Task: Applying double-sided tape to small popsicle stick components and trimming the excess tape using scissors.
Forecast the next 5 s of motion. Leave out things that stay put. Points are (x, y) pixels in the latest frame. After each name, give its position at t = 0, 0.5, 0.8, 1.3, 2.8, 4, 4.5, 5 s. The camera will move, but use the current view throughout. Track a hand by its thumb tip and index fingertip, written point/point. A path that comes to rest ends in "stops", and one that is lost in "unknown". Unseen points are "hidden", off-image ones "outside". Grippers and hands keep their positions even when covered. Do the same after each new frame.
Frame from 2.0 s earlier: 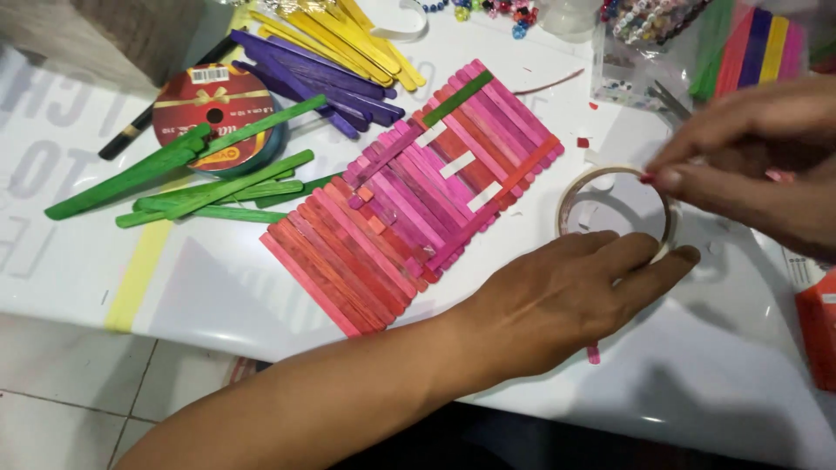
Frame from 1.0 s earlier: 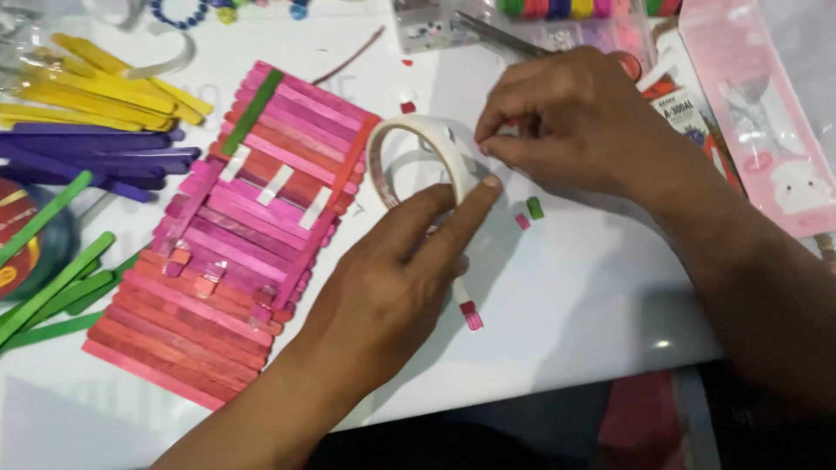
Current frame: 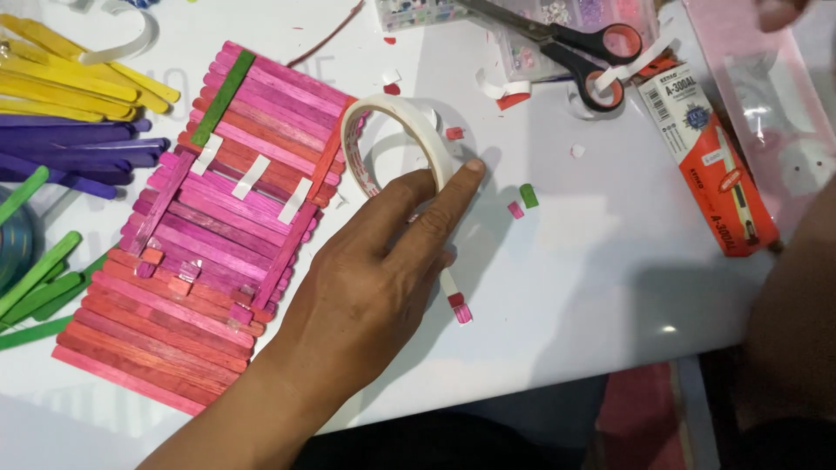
roll of double-sided tape: (396, 151) (400, 153) (400, 153) (390, 148) (436, 187) (411, 171) stops
black and red scissors: (555, 39) (558, 43) (561, 10) stops
left hand: (433, 241)/(470, 173) (440, 240)/(471, 175) (434, 238)/(470, 175) (432, 242)/(459, 167) (459, 264)/(510, 221) (432, 244)/(479, 202) (425, 265)/(485, 204) (424, 257)/(486, 203)
right hand: (576, 49)/(570, 36) (605, 146)/(634, 106) (670, 47)/(661, 49) (540, 197)/(518, 182) (404, 82)/(383, 85) (407, 107)/(408, 92) (398, 81)/(387, 73) (395, 91)/(397, 91)

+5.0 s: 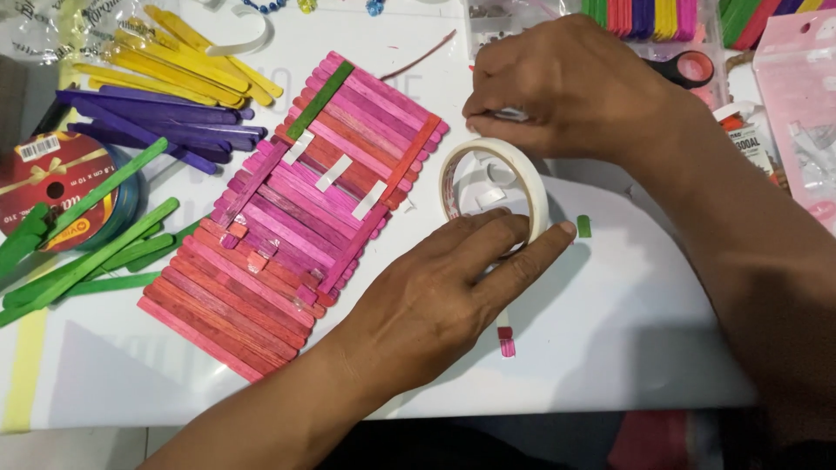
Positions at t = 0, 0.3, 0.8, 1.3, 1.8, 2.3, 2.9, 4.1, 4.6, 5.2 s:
roll of double-sided tape: (492, 192) (491, 193) (475, 181) (481, 184) (484, 182) (484, 182) (483, 181) (479, 185) (478, 197) (490, 212)
tiny dark red stick square: (472, 127) hidden hidden hidden hidden (532, 145) (527, 148) stops
left hand: (483, 272)/(562, 231) (488, 265)/(559, 231) (505, 262)/(547, 208) (506, 262)/(553, 213) (508, 263)/(554, 217) (508, 262)/(553, 218) (510, 263)/(550, 218) (503, 265)/(548, 217) (501, 274)/(547, 229) (503, 267)/(576, 254)
right hand: (474, 116)/(475, 116) (501, 102)/(501, 112) (566, 160)/(592, 162) (538, 133)/(540, 149) (545, 138)/(539, 162) (533, 131)/(523, 145) (541, 144)/(507, 144) (779, 190)/(741, 185) (576, 166)/(579, 140) (546, 198)/(531, 158)

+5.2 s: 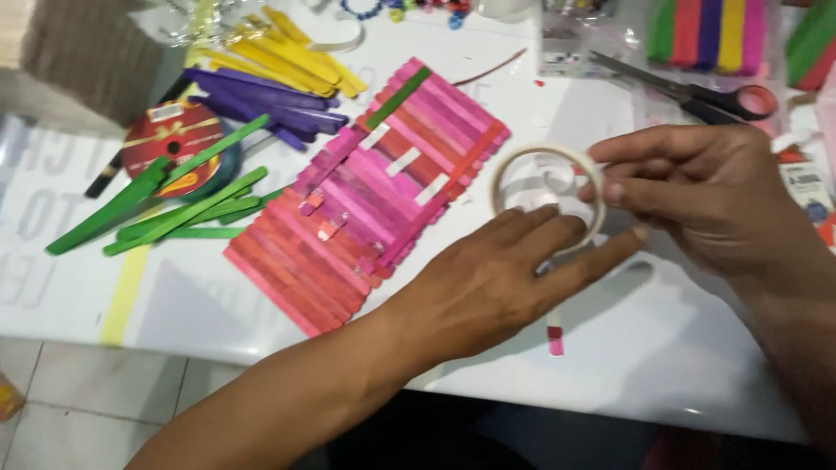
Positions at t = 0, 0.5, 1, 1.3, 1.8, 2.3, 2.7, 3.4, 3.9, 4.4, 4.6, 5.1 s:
roll of double-sided tape: (549, 198) (571, 190) (569, 198) (562, 209) (567, 213) (566, 212) (568, 199) (604, 164) (572, 192) (571, 216) (538, 210) (526, 221)
left hand: (556, 248)/(632, 235) (560, 260)/(560, 266) (554, 281)/(544, 281) (554, 297)/(549, 290) (575, 279)/(573, 287) (586, 281)/(576, 251) (564, 300)/(558, 257) (524, 270)/(505, 258) (532, 253)/(547, 181) (542, 261)/(577, 177) (512, 258)/(526, 193) (526, 244)/(559, 248)
right hand: (602, 192)/(591, 156) (610, 199)/(617, 147) (603, 206)/(617, 152) (595, 221)/(607, 171) (587, 234)/(590, 180) (585, 233)/(588, 210) (593, 211)/(590, 216) (593, 213)/(594, 193) (552, 258)/(570, 247) (594, 237)/(589, 220) (746, 96)/(731, 83) (740, 120)/(739, 86)

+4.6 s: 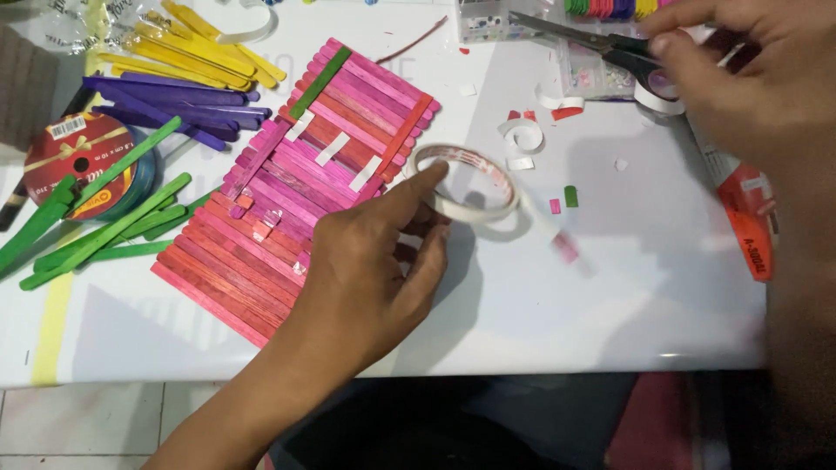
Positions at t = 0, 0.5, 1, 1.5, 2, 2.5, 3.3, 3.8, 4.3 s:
black and red scissors: (611, 48) (615, 49) (614, 62) (608, 69) (605, 66) (574, 196) (563, 201) (565, 205) (563, 208)
small green stick piece: (571, 196) (571, 196) (547, 165) (504, 108) (400, 97) (354, 100) (373, 130) (380, 137) (382, 140)
curled white tape backing: (660, 99) (660, 99) (660, 99) (624, 117) (618, 168) (564, 256) stops
left hand: (441, 235)/(444, 166) (463, 218)/(496, 218) (549, 174)/(560, 197) (481, 115)/(532, 83) (413, 109)/(428, 79) (383, 111)/(393, 83) (402, 139)/(401, 116) (401, 139)/(405, 121) (399, 138)/(408, 126)
right hand: (657, 40)/(641, 29) (662, 67)/(656, 32) (659, 89)/(660, 44) (648, 101)/(641, 61) (616, 125)/(614, 83) (605, 274)/(560, 192) (589, 266)/(557, 195) (595, 280)/(553, 205) (591, 248)/(558, 208)

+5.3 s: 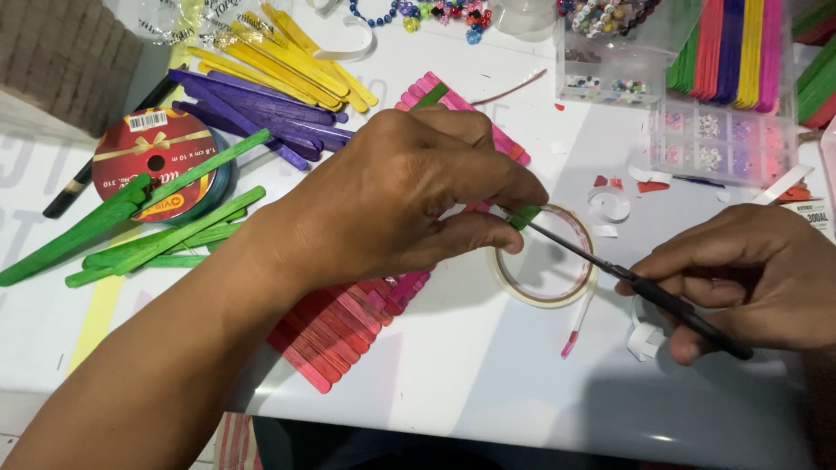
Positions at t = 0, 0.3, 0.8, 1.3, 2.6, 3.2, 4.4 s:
black and red scissors: (632, 279) (632, 284) (627, 285) (618, 292) (607, 310) (609, 308) (612, 321)
small green stick piece: (524, 217) (523, 223) (523, 227) (530, 242) (537, 263) (538, 264) hidden
left hand: (530, 241)/(531, 205) (531, 247)/(541, 205) (534, 250)/(543, 209) (551, 261)/(557, 219) (553, 278)/(553, 242) (550, 278)/(551, 247) (573, 299)/(577, 267)
right hand: (664, 330)/(627, 277) (661, 338)/(626, 282) (654, 358)/(618, 275) (647, 381)/(599, 292) (649, 401)/(591, 296) (644, 404)/(587, 296) (623, 389)/(613, 333)

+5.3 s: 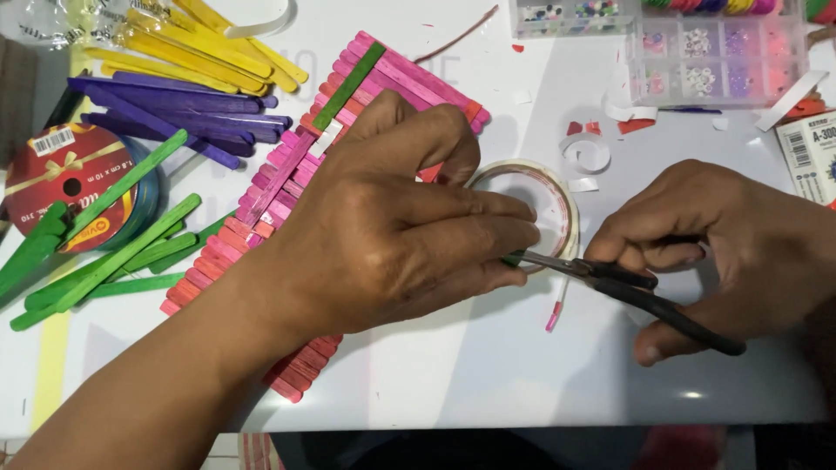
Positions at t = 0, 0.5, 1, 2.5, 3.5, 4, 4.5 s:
black and red scissors: (594, 273) (599, 278) (628, 274) (660, 143) (733, 131) (809, 77) (710, 123)
small green stick piece: (513, 258) (523, 273) (503, 253) stops
orange-red stick offcut: (635, 125) (635, 125) (635, 125) (635, 125) (635, 125) (641, 140) (546, 134)
left hand: (536, 265)/(536, 220) (547, 283)/(550, 227) (534, 297)/(531, 219) (467, 182)/(464, 172) (601, 134)/(567, 157) (631, 134)/(615, 106) (523, 137)/(539, 151)
right hand: (632, 363)/(590, 296) (622, 349)/(609, 301) (659, 351)/(670, 312) (686, 213)/(743, 186) (721, 203)/(741, 127) (759, 156)/(817, 73) (699, 221)/(714, 108)

